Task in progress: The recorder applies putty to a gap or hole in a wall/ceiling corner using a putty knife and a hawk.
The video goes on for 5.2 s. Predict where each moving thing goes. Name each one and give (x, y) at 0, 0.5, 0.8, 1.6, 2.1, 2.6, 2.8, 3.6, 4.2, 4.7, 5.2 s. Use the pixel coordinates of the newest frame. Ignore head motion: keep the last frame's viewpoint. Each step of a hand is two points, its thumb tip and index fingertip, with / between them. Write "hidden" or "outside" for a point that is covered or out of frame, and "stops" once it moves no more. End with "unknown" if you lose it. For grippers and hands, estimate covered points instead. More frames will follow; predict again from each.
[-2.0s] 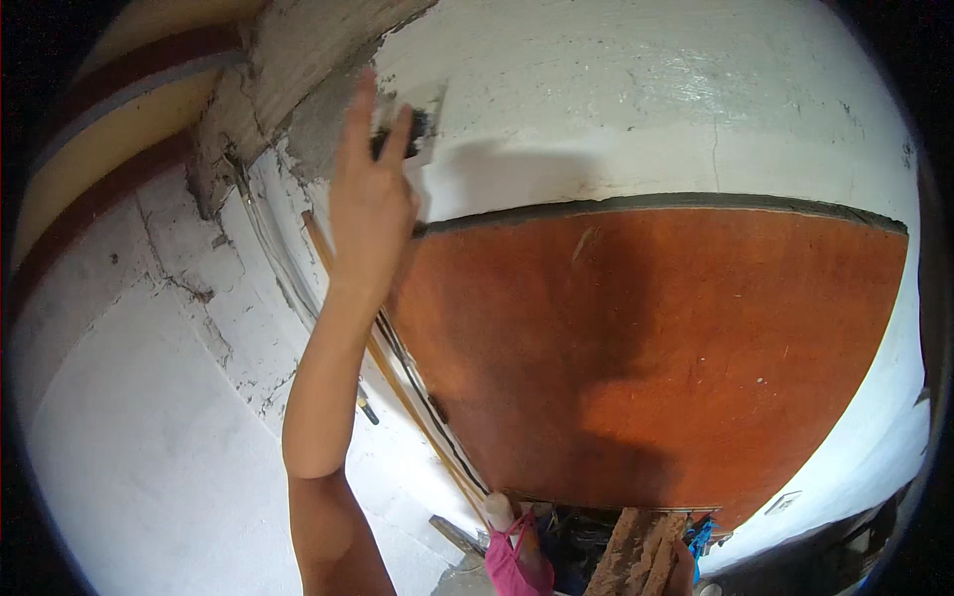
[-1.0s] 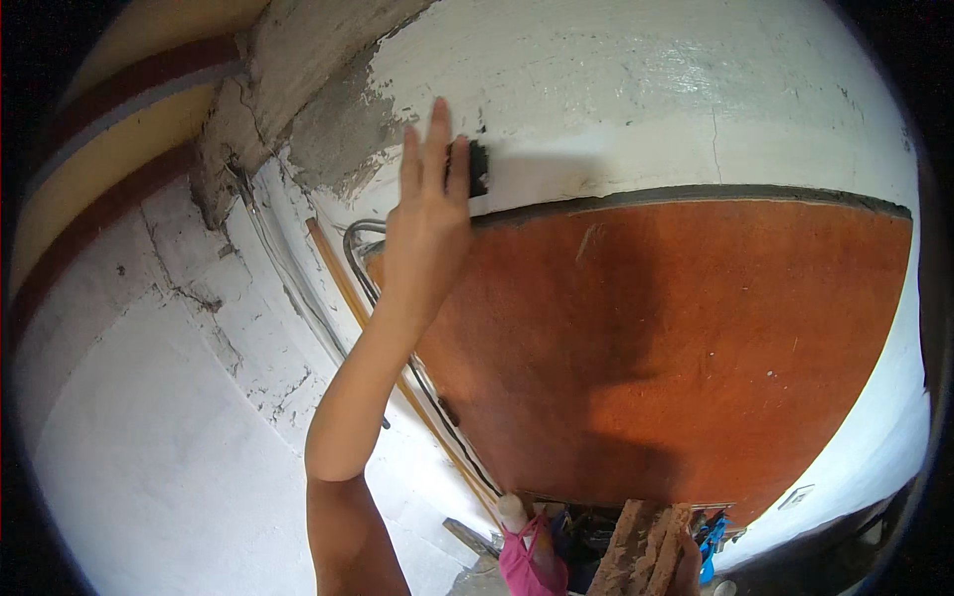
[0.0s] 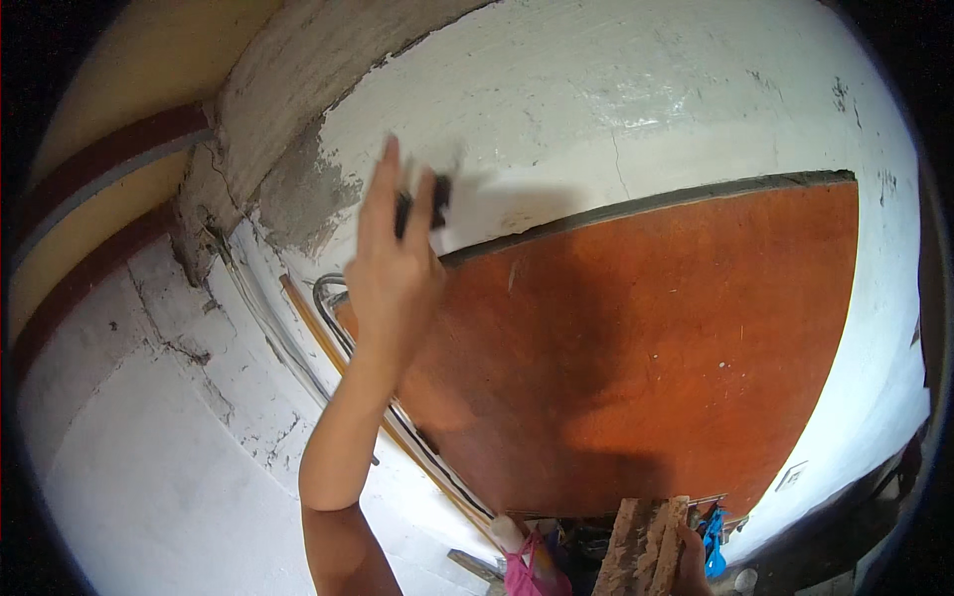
black putty knife: (425, 191) (442, 135) (475, 156) (512, 243) (572, 533) (561, 548) (561, 543) (574, 557) (585, 543) (577, 526) (568, 524)
rectangular putty-covered hawk: (642, 550) (647, 552) (655, 546) (661, 544) (639, 552) (629, 562) (630, 558) (626, 556) (612, 558) (610, 562) (618, 563)
left hand: (413, 224)/(430, 171) (436, 189)/(452, 133) (459, 185)/(472, 138) (507, 289)/(528, 241) (552, 540)/(553, 513) (543, 535)/(548, 543) (540, 538)/(551, 535) (553, 550)/(561, 543) (559, 537)/(567, 533) (555, 526)/(562, 517) (540, 539)/(538, 520)
right hand: (676, 528)/(662, 516) (682, 533)/(663, 531) (698, 523)/(676, 517) (703, 525)/(685, 518) (679, 520)/(660, 521) (670, 522)/(646, 525) (674, 520)/(652, 524) (673, 513)/(648, 518) (657, 522)/(633, 524) (654, 525)/(634, 531) (662, 530)/(639, 530)

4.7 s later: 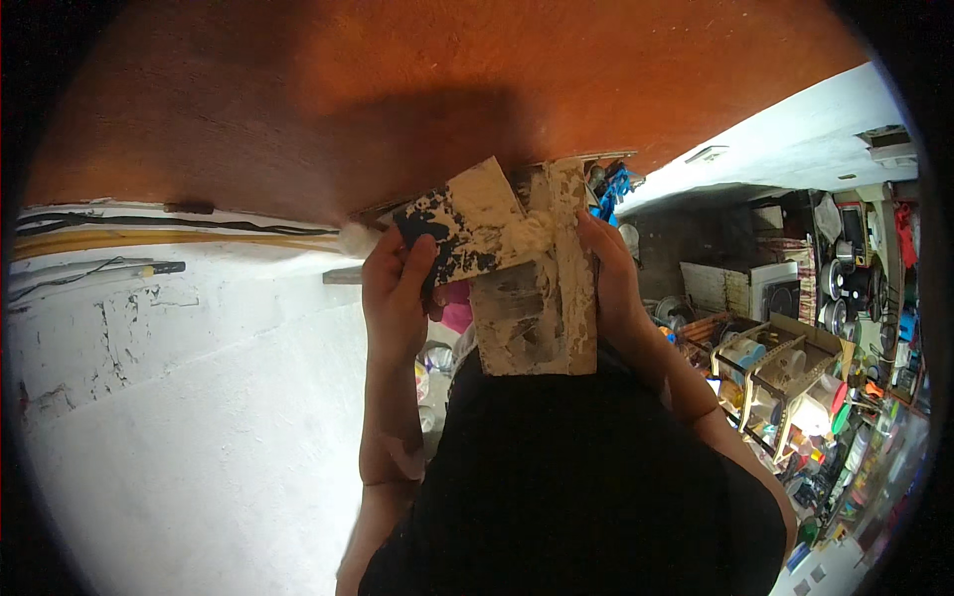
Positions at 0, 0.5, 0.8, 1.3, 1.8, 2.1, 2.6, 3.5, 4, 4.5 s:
black putty knife: (462, 225) (443, 221) hidden hidden hidden hidden hidden hidden hidden hidden
rectangular putty-covered hawk: (534, 271) (537, 261) (529, 228) hidden hidden hidden hidden (547, 218) (564, 225) (561, 225)
left hand: (426, 237)/(431, 216) (413, 259)/(396, 228) unknown
right hand: (587, 208)/(553, 216) (589, 208)/(549, 208) (583, 177)/(554, 163) unknown

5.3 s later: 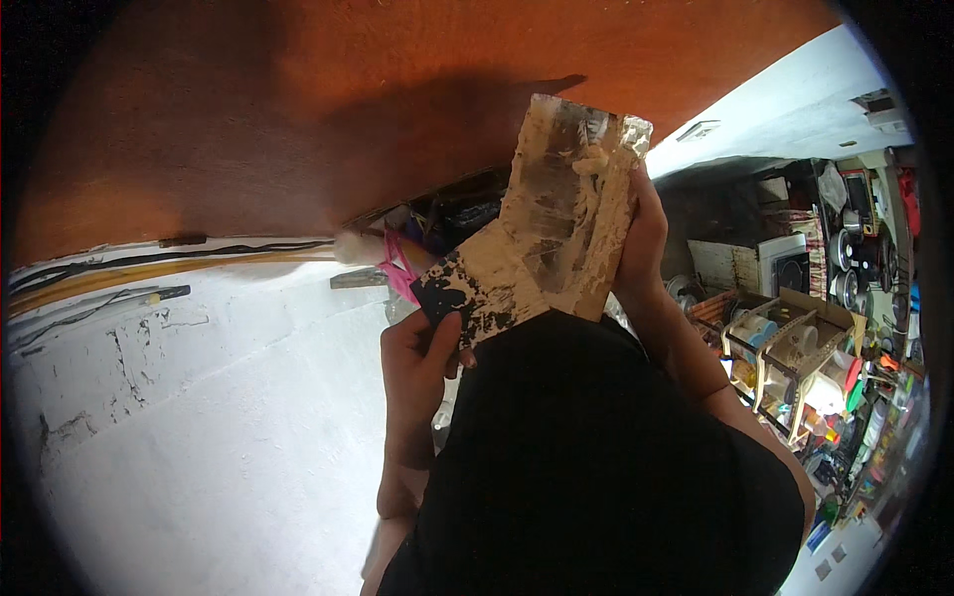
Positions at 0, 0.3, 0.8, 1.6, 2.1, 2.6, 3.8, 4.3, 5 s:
black putty knife: (480, 286) (492, 288) (485, 271) (480, 253) (483, 270) (476, 286) (483, 299) (484, 280) (490, 279)
rectangular putty-covered hawk: (571, 209) (574, 204) (578, 197) (547, 221) (549, 221) (536, 234) (529, 244) (525, 248) (535, 243)
left hand: (454, 312)/(464, 313) (472, 318)/(479, 323) (467, 301)/(480, 305) (469, 285)/(483, 293) (454, 306)/(477, 341) (443, 304)/(451, 319) (461, 314)/(473, 325) (462, 308)/(474, 317) (466, 300)/(481, 310)
right hand: (639, 165)/(592, 152) (647, 166)/(600, 149) (652, 168)/(603, 151) (620, 183)/(568, 176) (622, 183)/(569, 172) (610, 187)/(559, 181) (603, 195)/(557, 194) (601, 192)/(556, 191) (608, 197)/(564, 191)

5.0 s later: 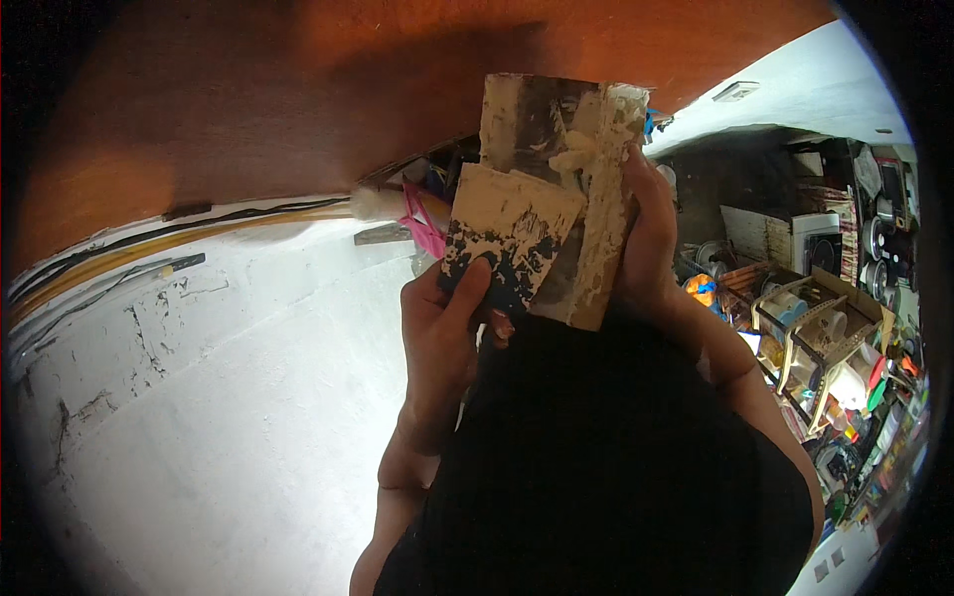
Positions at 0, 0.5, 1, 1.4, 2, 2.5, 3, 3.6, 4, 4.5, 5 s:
black putty knife: (507, 237) (499, 250) (509, 214) (519, 206) (518, 192) (510, 162) (449, 134) hidden hidden hidden hidden
rectangular putty-covered hawk: (558, 198) (555, 207) (551, 213) (563, 204) (557, 209) (560, 202) (555, 188) (564, 171) (563, 155) stops
left hand: (481, 260)/(497, 270) (474, 267)/(492, 279) (483, 239)/(501, 248) (489, 232)/(507, 229) (491, 219)/(507, 210) (475, 187)/(486, 181) (409, 180)/(429, 160) unknown
right hand: (638, 151)/(589, 144) (631, 156)/(587, 152) (627, 174)/(581, 165) (634, 172)/(592, 162) (630, 182)/(591, 167) (631, 179)/(592, 161) (633, 145)/(586, 140) (634, 127)/(595, 112) (632, 117)/(593, 100) (614, 120)/(583, 107) (633, 119)/(597, 99)

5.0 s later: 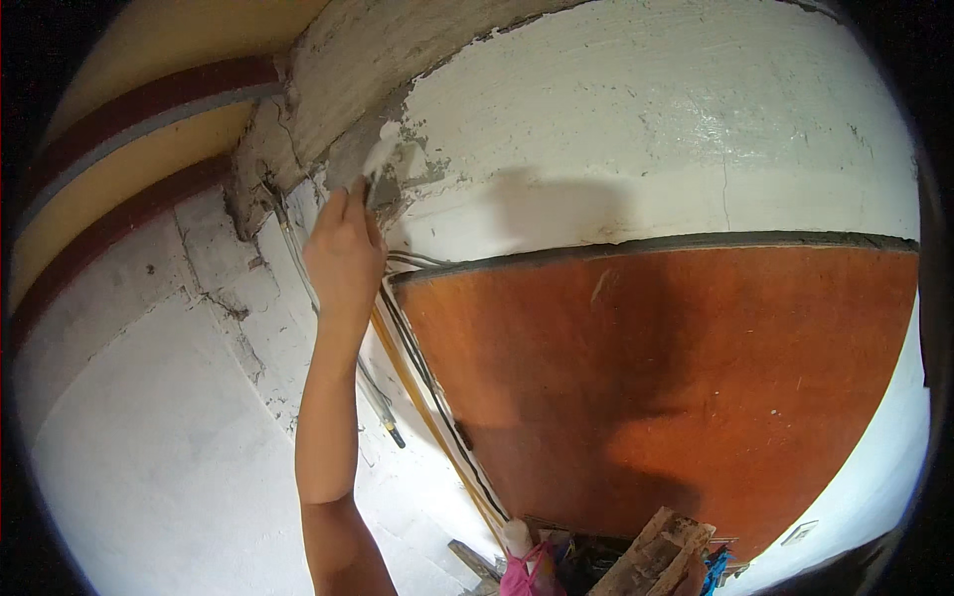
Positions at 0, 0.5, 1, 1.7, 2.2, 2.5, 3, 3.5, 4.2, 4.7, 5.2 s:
black putty knife: (379, 164) (356, 141) (385, 137) (383, 130) (401, 153) (376, 122) (393, 142) (414, 164) (413, 190) (437, 206) (434, 200)
rectangular putty-covered hawk: (654, 559) (660, 555) (657, 556) (660, 563) (650, 565) (647, 565) (648, 568) (655, 568) (661, 578) stops
left hand: (361, 212)/(362, 177) (349, 180)/(348, 178) (369, 167)/(369, 154) (359, 161)/(373, 131) (376, 180)/(390, 159) (357, 164)/(371, 138) (370, 183)/(385, 152) (405, 203)/(420, 168) (384, 230)/(404, 192) (415, 241)/(436, 205) (416, 237)/(437, 202)
right hand: (706, 549)/(692, 534) (699, 546)/(687, 533) (707, 542)/(690, 533) (704, 545)/(686, 537) (697, 546)/(685, 537) (691, 544)/(678, 533) (702, 549)/(681, 538) (712, 550)/(691, 538) (707, 574)/(687, 560) (710, 563)/(687, 555) (715, 565)/(694, 553)

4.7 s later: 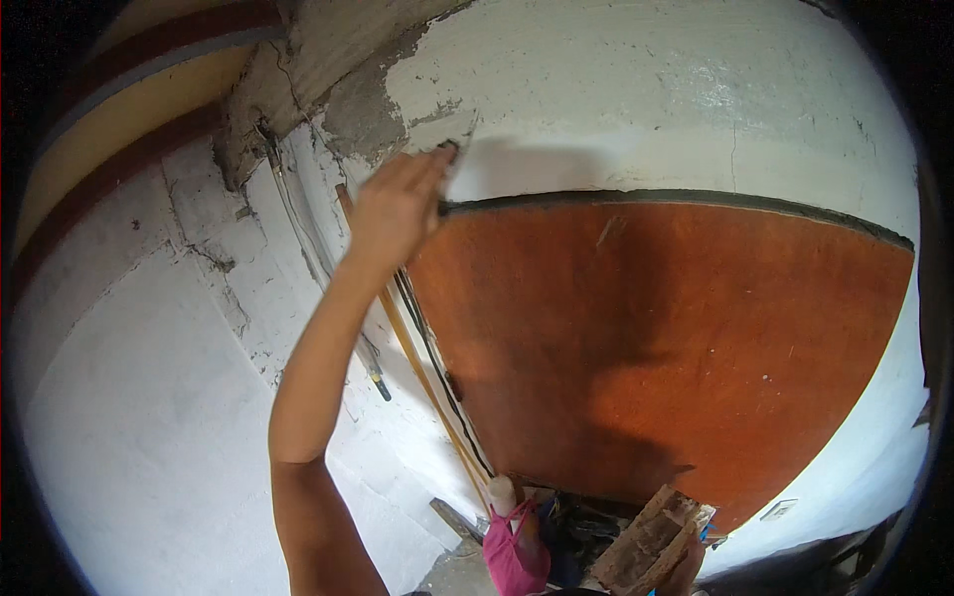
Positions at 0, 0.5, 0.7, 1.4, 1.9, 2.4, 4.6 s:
black putty knife: (446, 146) (442, 141) (447, 129) (465, 85) (488, 88) (433, 114) (398, 56)
left hand: (420, 181)/(445, 145) (421, 177)/(446, 143) (382, 152)/(405, 109) (442, 127)/(463, 93) (465, 133)/(492, 91) (412, 159)/(431, 118) (390, 89)/(399, 62)

